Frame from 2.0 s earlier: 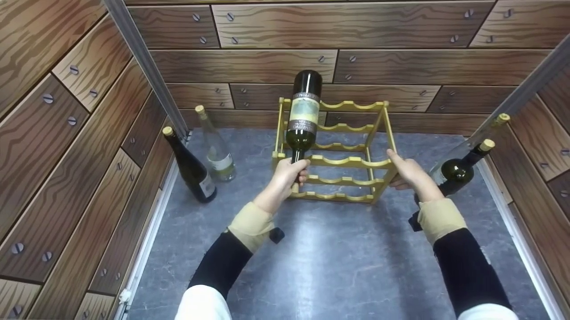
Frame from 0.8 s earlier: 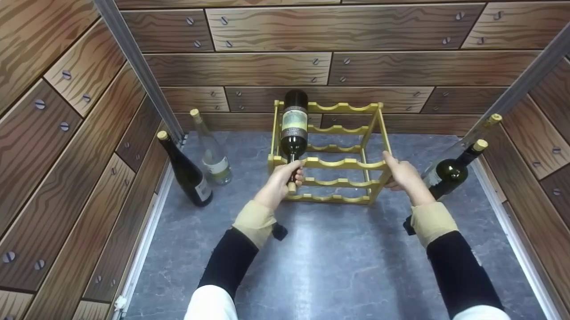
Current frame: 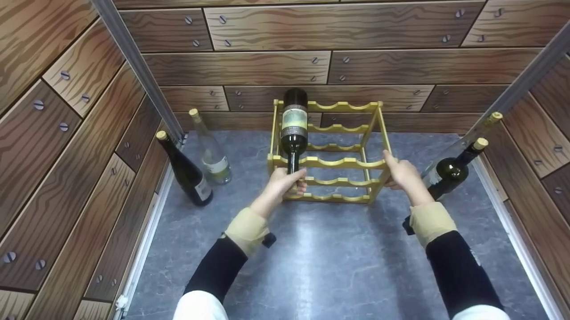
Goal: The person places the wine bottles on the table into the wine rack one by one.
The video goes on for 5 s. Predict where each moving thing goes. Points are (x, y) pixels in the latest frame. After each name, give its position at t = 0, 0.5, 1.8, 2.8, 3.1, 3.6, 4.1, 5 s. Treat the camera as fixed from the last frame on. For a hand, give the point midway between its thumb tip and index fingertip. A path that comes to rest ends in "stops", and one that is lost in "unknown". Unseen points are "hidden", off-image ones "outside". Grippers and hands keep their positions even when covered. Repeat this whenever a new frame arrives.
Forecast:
left hand: (313, 178) (311, 181) (311, 175) (311, 175) (312, 175) (311, 178) (286, 201) (218, 200)

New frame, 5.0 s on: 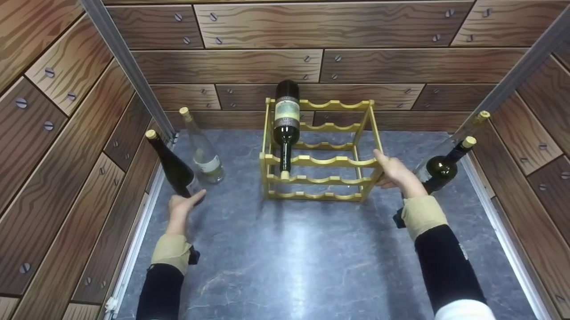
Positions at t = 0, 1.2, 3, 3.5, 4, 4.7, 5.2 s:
tapered dark wine bottle with white label: (177, 172) (177, 171) hidden (187, 183) (188, 173) (206, 159) (225, 152)
left hand: (210, 199) (191, 179) unknown

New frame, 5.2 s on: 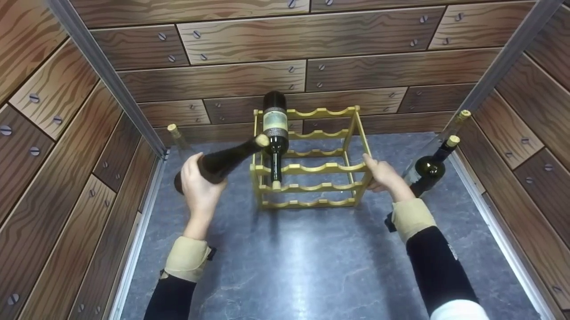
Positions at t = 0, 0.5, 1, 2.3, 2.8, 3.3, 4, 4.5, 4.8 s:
tapered dark wine bottle with white label: (214, 166) (230, 164) (237, 164) (255, 162) (262, 159) (266, 160) (269, 161) stops
left hand: (224, 170) (238, 164) (245, 162) (258, 158) (266, 156) (270, 157) (274, 157) (278, 153) (279, 154)
right hand: (369, 172) (369, 173) (371, 173) (350, 138) (313, 161) (310, 174) (323, 180) (325, 190) (323, 186)

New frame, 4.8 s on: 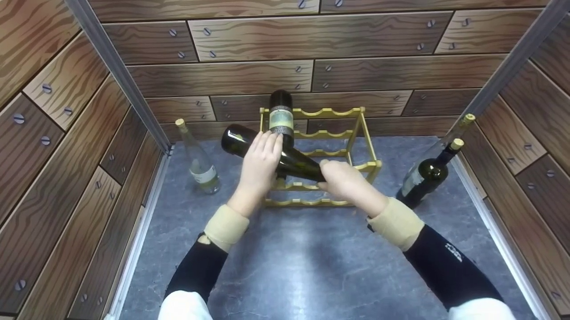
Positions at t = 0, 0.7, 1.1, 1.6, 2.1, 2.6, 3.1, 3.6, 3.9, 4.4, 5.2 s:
tapered dark wine bottle with white label: (279, 156) (283, 152) (288, 147) (293, 140) (296, 132) (300, 127) (306, 120) (310, 119) (311, 120) (317, 124) (320, 131)
left hand: (284, 152) (287, 151) (287, 149) (274, 138) (263, 141) (266, 156) (269, 161) stops
right hand: (328, 184) (331, 179) (333, 177) (337, 173) (343, 167) (346, 166) (344, 165) (339, 167) (334, 170) (331, 167) (328, 166)

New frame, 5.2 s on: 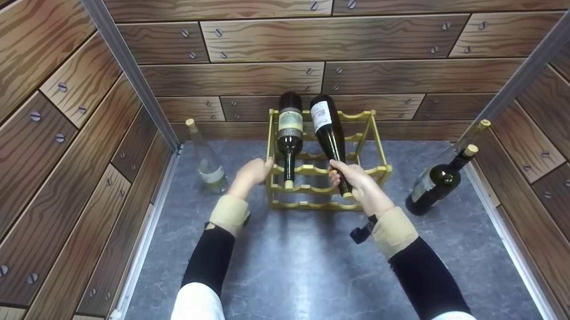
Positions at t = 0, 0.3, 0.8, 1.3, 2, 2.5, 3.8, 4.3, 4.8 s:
right hand: (337, 170) (333, 172) (327, 176) (325, 173) (323, 176) (324, 187) stops

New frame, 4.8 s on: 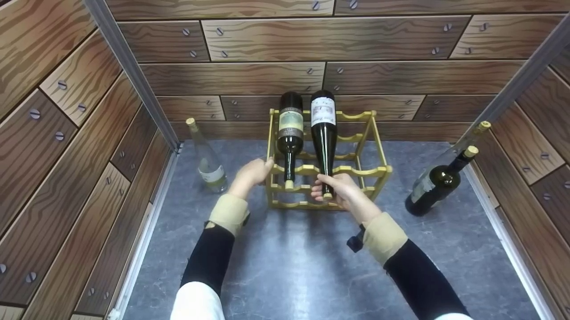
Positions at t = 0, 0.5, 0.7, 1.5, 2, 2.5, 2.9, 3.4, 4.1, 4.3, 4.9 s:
right hand: (323, 184) (323, 182) (323, 182) (323, 181) (323, 180) (323, 179) (322, 179) (323, 181) (341, 198) (349, 202) (401, 208)

